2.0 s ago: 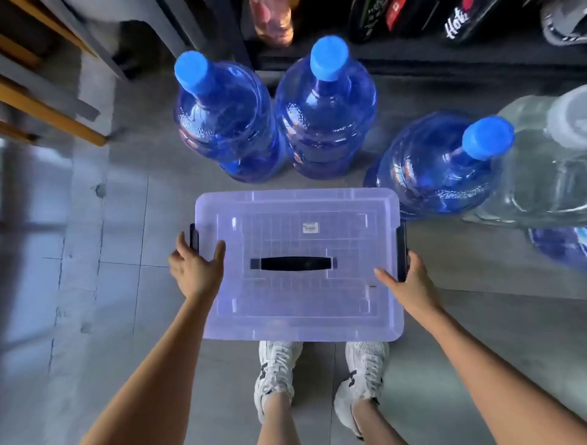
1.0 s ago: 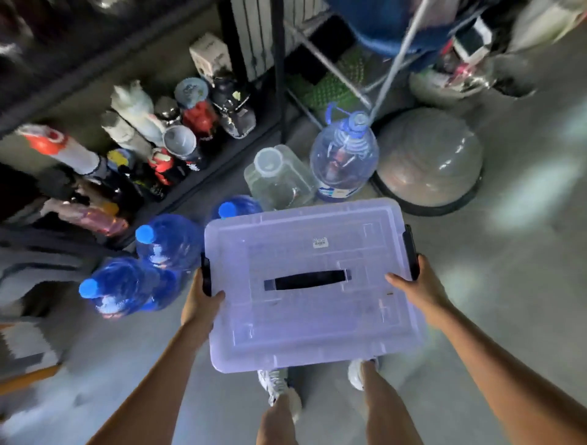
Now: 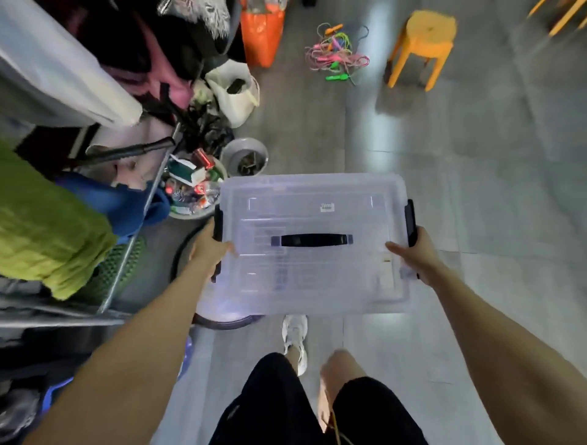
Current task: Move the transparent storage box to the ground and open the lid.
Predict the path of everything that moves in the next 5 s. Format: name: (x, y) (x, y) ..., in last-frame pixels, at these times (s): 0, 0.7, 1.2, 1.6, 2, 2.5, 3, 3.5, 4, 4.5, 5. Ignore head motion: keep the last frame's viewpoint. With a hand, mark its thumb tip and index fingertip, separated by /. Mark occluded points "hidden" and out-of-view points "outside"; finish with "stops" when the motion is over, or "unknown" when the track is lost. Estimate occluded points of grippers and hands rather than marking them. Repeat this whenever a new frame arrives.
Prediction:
transparent storage box: (310, 252) (380, 67) outside outside outside outside (318, 24) (320, 72) (321, 79) stops
transparent box lid with black handle: (312, 242) (379, 60) outside outside outside outside (315, 21) (317, 69) (319, 76) stops
left hand: (237, 250)/(220, 219) (324, 52)/(317, 41) outside outside outside outside (318, 31)/(304, 32) (327, 83)/(320, 84) (331, 91)/(331, 101) (334, 96)/(338, 96) (334, 95)/(338, 98)
right hand: (384, 244)/(402, 232) (437, 46)/(445, 46) outside outside outside outside outside (311, 48)/(303, 46) (309, 51)/(305, 53) (308, 48)/(307, 52) (308, 44)/(307, 46)

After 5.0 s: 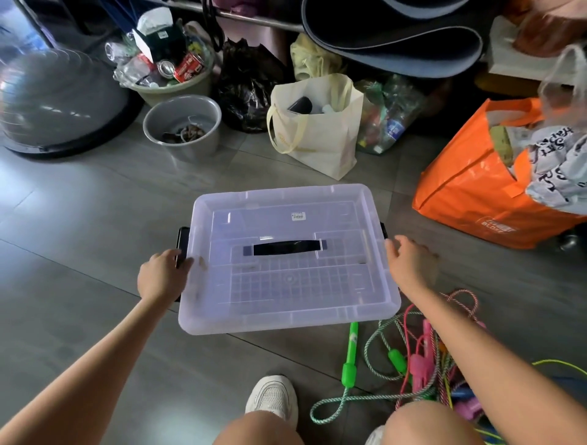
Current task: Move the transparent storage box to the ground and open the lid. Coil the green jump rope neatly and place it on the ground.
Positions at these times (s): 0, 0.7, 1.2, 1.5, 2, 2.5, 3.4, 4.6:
transparent box lid with black handle: (287, 253) (287, 248) (341, 179) (354, 182) (349, 194) (361, 201) (362, 205) (362, 205)
green jump rope: (381, 374) (381, 374) (381, 374) (381, 374) (381, 374) (381, 374) (452, 408) (486, 430)
left hand: (186, 257)/(179, 268) (182, 301)/(182, 293) (260, 168)/(234, 146) (291, 161)/(267, 144) (293, 163)/(271, 152) (361, 191)/(352, 177) (477, 405)/(484, 431) (498, 417)/(479, 416)
right hand: (392, 240)/(398, 245) (388, 311)/(390, 297) (450, 220)/(452, 202) (442, 198)/(441, 188) (438, 190)/(441, 183) (468, 268)/(465, 259) outside outside/(578, 437)

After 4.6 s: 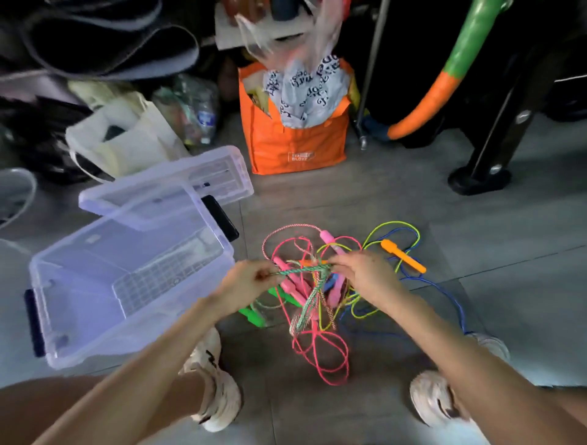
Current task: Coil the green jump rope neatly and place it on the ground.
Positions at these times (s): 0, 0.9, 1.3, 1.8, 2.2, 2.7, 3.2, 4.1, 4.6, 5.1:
green jump rope: (298, 292) (329, 174) (310, 207) (308, 215) (279, 203) (288, 234) (280, 190) (240, 203) (236, 201) (231, 219)
left hand: (282, 278)/(272, 285) (234, 197)/(238, 234) (238, 166)/(278, 179) (228, 169)/(273, 175) (73, 59)/outside (238, 177)/(264, 134) (230, 190)/(280, 146) (123, 169)/(176, 162) (75, 161)/(148, 152) (154, 166)/(176, 189)

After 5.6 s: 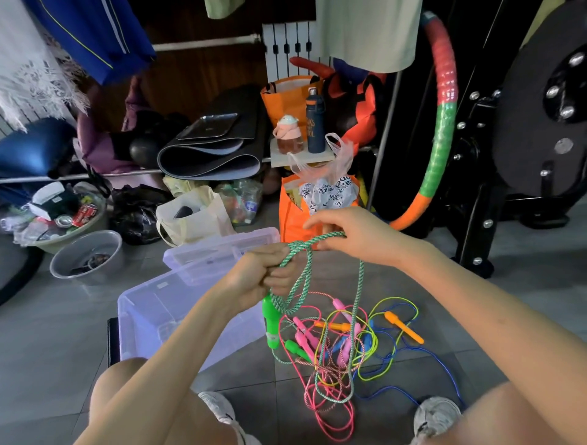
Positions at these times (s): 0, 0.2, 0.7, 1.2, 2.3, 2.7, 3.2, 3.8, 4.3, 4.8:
green jump rope: (293, 280) (287, 271) (261, 247) (246, 257) (295, 288) (242, 250) (242, 252) (251, 266) (281, 284) (294, 279)
left hand: (291, 256)/(298, 266) (279, 245)/(280, 248) (243, 220)/(243, 216) (235, 222)/(239, 228) (298, 251)/(301, 259) (221, 224)/(243, 224) (225, 228)/(225, 227) (245, 233)/(247, 245) (287, 255)/(293, 277) (289, 261)/(286, 257)
right hand: (313, 246)/(304, 233) (356, 249)/(360, 252) (350, 277)/(348, 282) (322, 285)/(315, 282) (302, 230)/(314, 232) (359, 282)/(359, 287) (394, 15)/(380, 33) (317, 308)/(317, 306) (280, 246)/(279, 256) (298, 239)/(292, 228)

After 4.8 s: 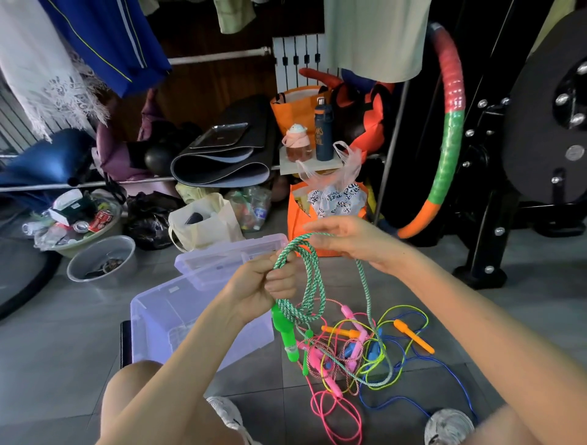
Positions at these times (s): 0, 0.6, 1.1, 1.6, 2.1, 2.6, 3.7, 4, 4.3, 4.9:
green jump rope: (303, 283) (285, 265) (233, 254) (250, 264) (275, 290) (306, 290) (302, 287) (275, 273) (226, 255) (257, 263)
left hand: (297, 264)/(295, 260) (273, 232)/(265, 243) (204, 225)/(203, 239) (226, 236)/(228, 248) (270, 256)/(278, 275) (290, 257)/(291, 268) (293, 269)/(287, 275) (269, 249)/(258, 256) (203, 236)/(208, 238) (257, 246)/(250, 254)
right hand: (307, 243)/(300, 233) (339, 294)/(332, 288) (360, 219)/(356, 218) (305, 227)/(316, 238) (279, 274)/(280, 287) (300, 228)/(303, 246) (319, 283)/(308, 271) (335, 277)/(328, 266) (380, 290)/(384, 293) (271, 287)/(271, 290)

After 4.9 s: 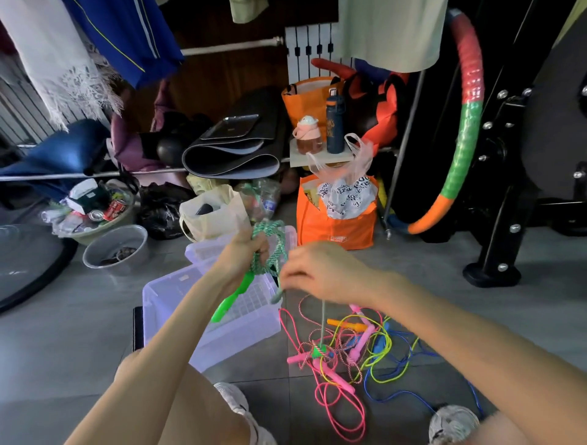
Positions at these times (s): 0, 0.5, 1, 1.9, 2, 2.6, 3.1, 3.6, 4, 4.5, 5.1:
green jump rope: (266, 252) (306, 270) (305, 268) (278, 256) (288, 266) (307, 278) (309, 276) (318, 279) (315, 283) (297, 271) (293, 284)
left hand: (265, 236)/(259, 244) (295, 251)/(304, 251) (284, 235)/(277, 249) (276, 231)/(276, 244) (286, 238)/(291, 254) (297, 240)/(292, 259) (296, 229)/(284, 252) (308, 250)/(302, 267) (302, 267)/(314, 265) (296, 218)/(281, 241) (297, 236)/(269, 249)
right hand: (279, 276)/(279, 279) (297, 230)/(314, 247) (329, 247)/(327, 241) (287, 274)/(285, 274) (288, 260)/(285, 262) (315, 241)/(310, 233) (316, 261)/(318, 265) (329, 247)/(326, 262) (314, 247)/(320, 264) (318, 262)/(314, 263) (382, 213)/(382, 218)

